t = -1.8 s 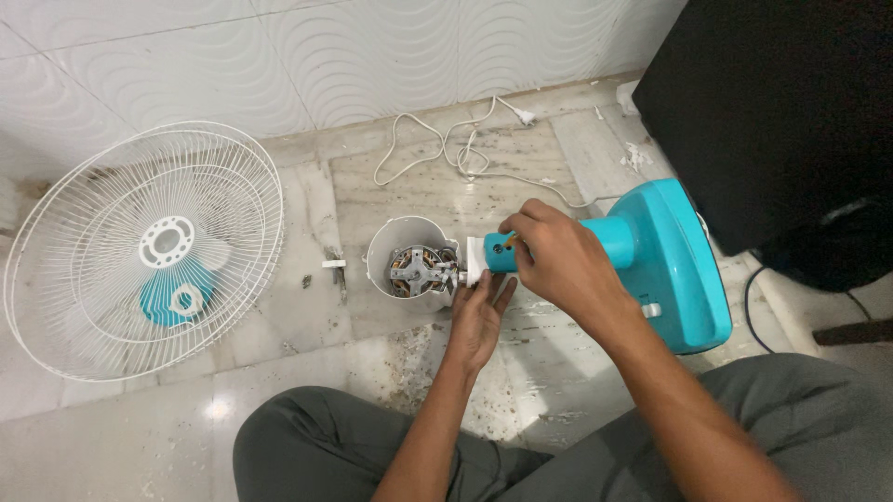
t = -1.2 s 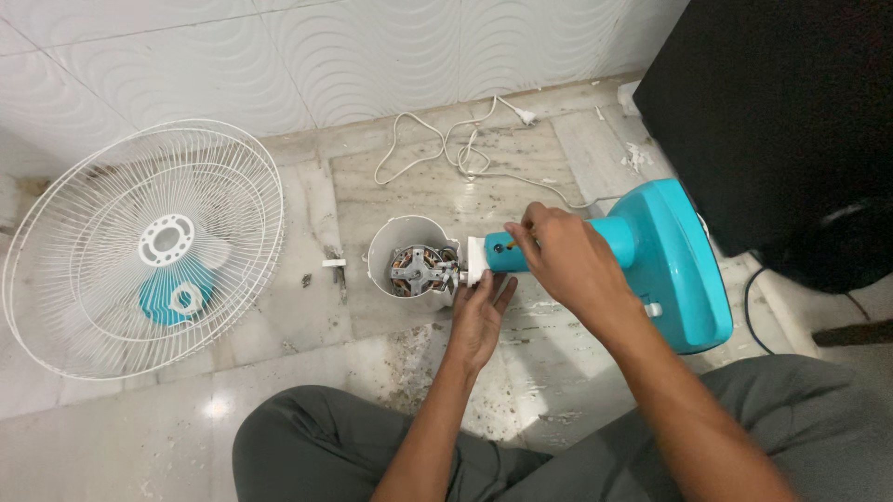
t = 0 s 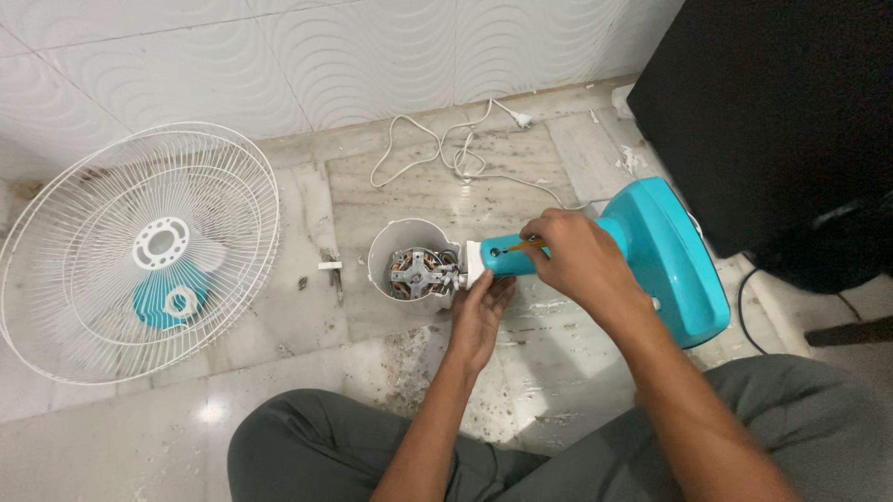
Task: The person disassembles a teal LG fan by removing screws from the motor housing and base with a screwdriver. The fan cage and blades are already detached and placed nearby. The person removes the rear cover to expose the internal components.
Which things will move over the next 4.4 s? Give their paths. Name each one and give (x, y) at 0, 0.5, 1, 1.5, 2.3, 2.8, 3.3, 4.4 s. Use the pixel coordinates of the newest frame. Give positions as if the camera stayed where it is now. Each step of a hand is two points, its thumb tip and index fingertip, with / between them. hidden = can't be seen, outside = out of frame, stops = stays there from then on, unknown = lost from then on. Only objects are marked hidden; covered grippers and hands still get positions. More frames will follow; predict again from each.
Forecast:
yellow-handled screwdriver: (525, 245) (536, 251) (518, 254) (508, 254) (531, 257) (561, 277) (555, 284) (546, 288)
left hand: (487, 272)/(495, 265) (486, 275)/(492, 268) (486, 274)/(486, 286) (489, 274)/(489, 292) (494, 305)/(500, 283) (469, 277)/(481, 261) (473, 274)/(484, 248) (469, 268)/(474, 248)
right hand: (534, 251)/(526, 234) (552, 260)/(545, 246) (511, 264)/(511, 242) (499, 259)/(501, 248) (509, 274)/(513, 264) (520, 290)/(518, 276) (514, 285)/(517, 269) (497, 287)/(495, 273)

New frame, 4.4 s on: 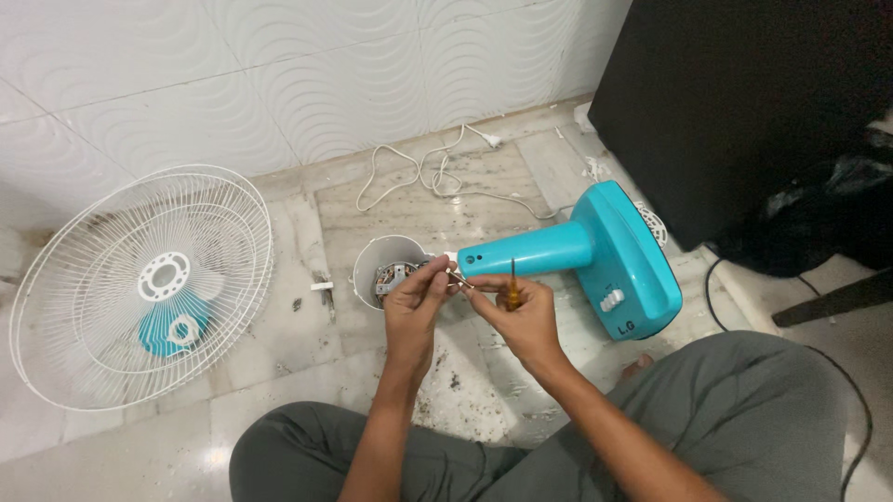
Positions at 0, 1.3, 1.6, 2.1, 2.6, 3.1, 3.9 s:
left hand: (441, 276)/(446, 258) (436, 273)/(420, 236) (443, 277)/(428, 235) (429, 268)/(424, 232) (443, 277)/(420, 232) (463, 282)/(477, 274) (323, 315)/(311, 310)
right hand: (468, 291)/(465, 279) (474, 292)/(471, 283) (473, 293)/(471, 285) (476, 289)/(472, 280) (478, 292)/(475, 282) (472, 295)/(467, 283) (490, 274)/(491, 271)

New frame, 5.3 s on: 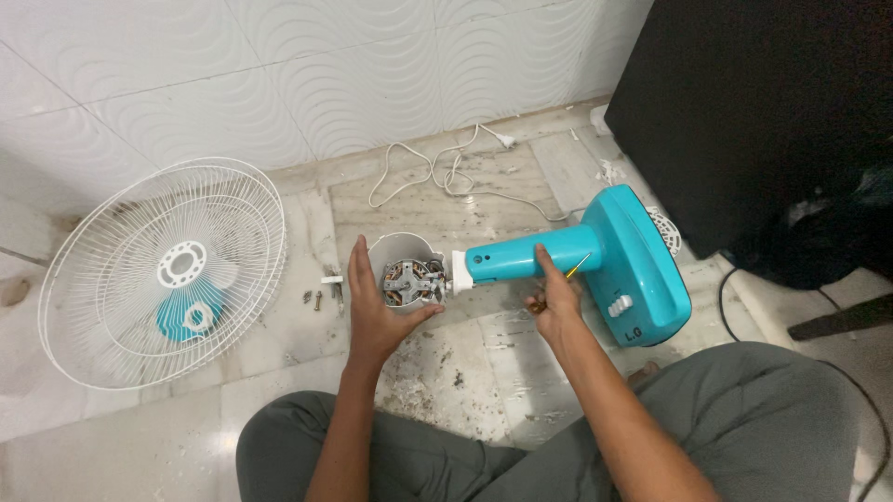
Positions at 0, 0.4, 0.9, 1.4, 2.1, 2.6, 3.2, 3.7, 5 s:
yellow-handled screwdriver: (569, 275) (586, 274) (603, 272) (606, 261) (587, 250) (588, 252) hidden hidden (502, 289)
teal fan base: (611, 261) (626, 266) (654, 266) (648, 240) (633, 221) (606, 193) (611, 207) (615, 218) (609, 210)
left hand: (443, 309)/(357, 238) (439, 304)/(354, 238) (437, 304)/(358, 239) (437, 310)/(363, 240) (439, 311)/(363, 241) (440, 310)/(362, 241) (442, 308)/(365, 240) (443, 309)/(366, 243) (470, 317)/(461, 316)
right hand: (538, 248)/(548, 266) (553, 247)/(559, 262) (575, 242)/(585, 255) (567, 242)/(603, 260) (556, 240)/(591, 251) (549, 236)/(575, 248) (544, 241)/(546, 252) (544, 239)/(546, 252) (503, 297)/(508, 288)

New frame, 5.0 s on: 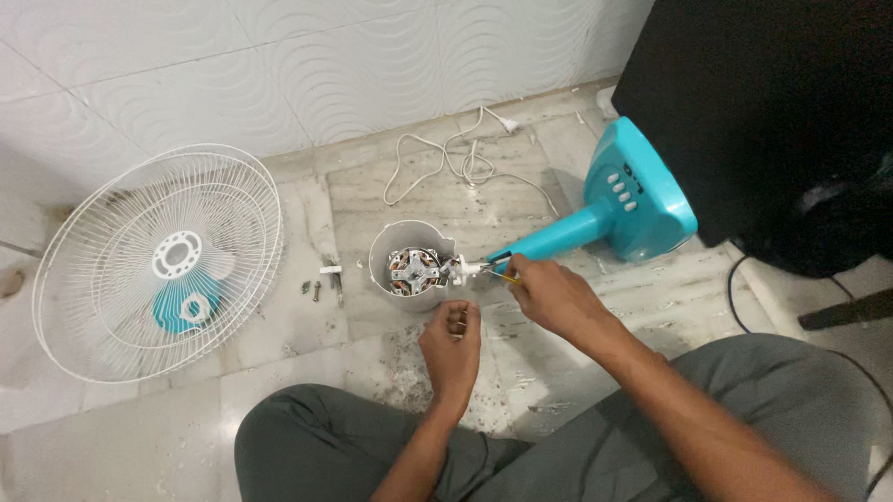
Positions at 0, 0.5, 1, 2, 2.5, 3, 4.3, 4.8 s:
white plastic neck joint: (465, 269) (474, 258) (476, 250) (474, 257) (475, 259) (473, 248) stops
left hand: (476, 307)/(468, 306) (471, 283)/(480, 270) (465, 274)/(480, 258) (466, 274)/(479, 272) (471, 274)/(487, 267) (461, 266)/(485, 254) (468, 268)/(484, 259) (468, 271)/(481, 265)
right hand: (512, 287)/(517, 278) (519, 290)/(525, 282) (511, 291)/(523, 287) (506, 279)/(507, 271) stops

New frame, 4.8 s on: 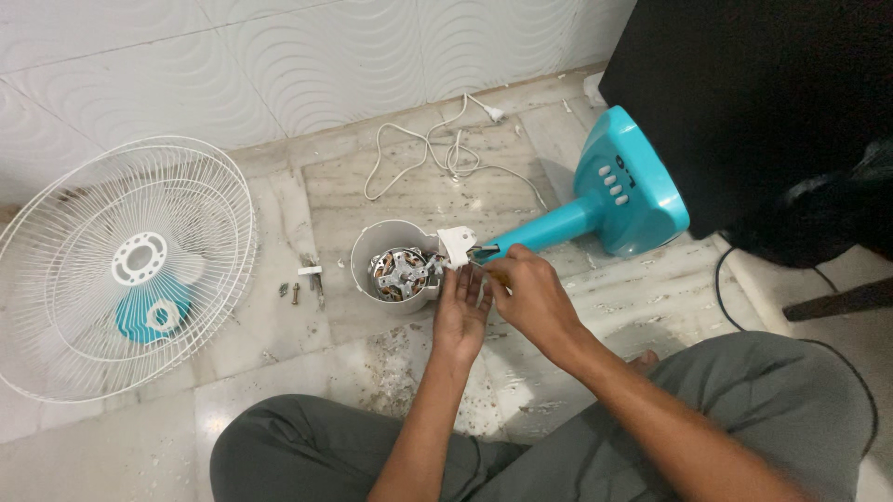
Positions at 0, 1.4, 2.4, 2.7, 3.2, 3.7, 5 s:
yellow-handled screwdriver: (498, 283) (494, 283) (500, 260) (498, 254) (490, 249) (496, 249) (518, 256)
left hand: (447, 271)/(461, 264) (458, 292)/(477, 265) (461, 298)/(470, 290) (458, 284)/(463, 278) (442, 274)/(457, 271) (435, 276)/(453, 273) (465, 300)/(475, 288)
right hand: (493, 282)/(486, 268) (485, 302)/(485, 288) (488, 271)/(491, 266) (473, 262)/(474, 252) (467, 264)/(463, 250) (471, 263)/(466, 245) (490, 264)/(491, 260)

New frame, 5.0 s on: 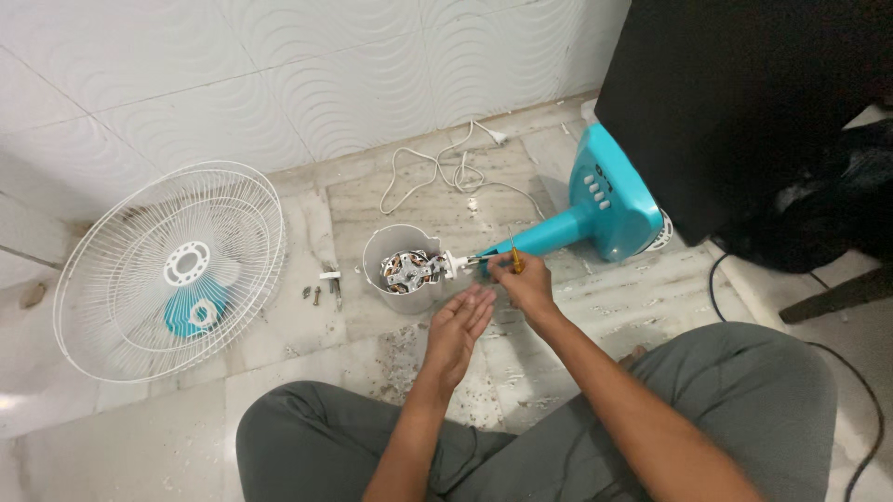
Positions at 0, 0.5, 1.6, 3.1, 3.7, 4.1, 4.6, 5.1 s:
yellow-handled screwdriver: (516, 259) (513, 263) (474, 262) (485, 268) (481, 272) (489, 270) (500, 273) (503, 275)
white plastic neck joint: (458, 264) (458, 264) (454, 265) (465, 279) (459, 274) (471, 283) (479, 292) (482, 294)
left hand: (467, 299)/(478, 289) (401, 321)/(420, 313) (429, 298)/(371, 275) (422, 293)/(374, 274) (415, 292)/(369, 271) stops
right hand: (491, 266)/(492, 264) (487, 271)/(488, 270) (463, 271)/(456, 256) (469, 280)/(467, 264) (469, 279)/(469, 262) (476, 283)/(477, 267) (484, 291)/(485, 275) (486, 294)/(485, 278)

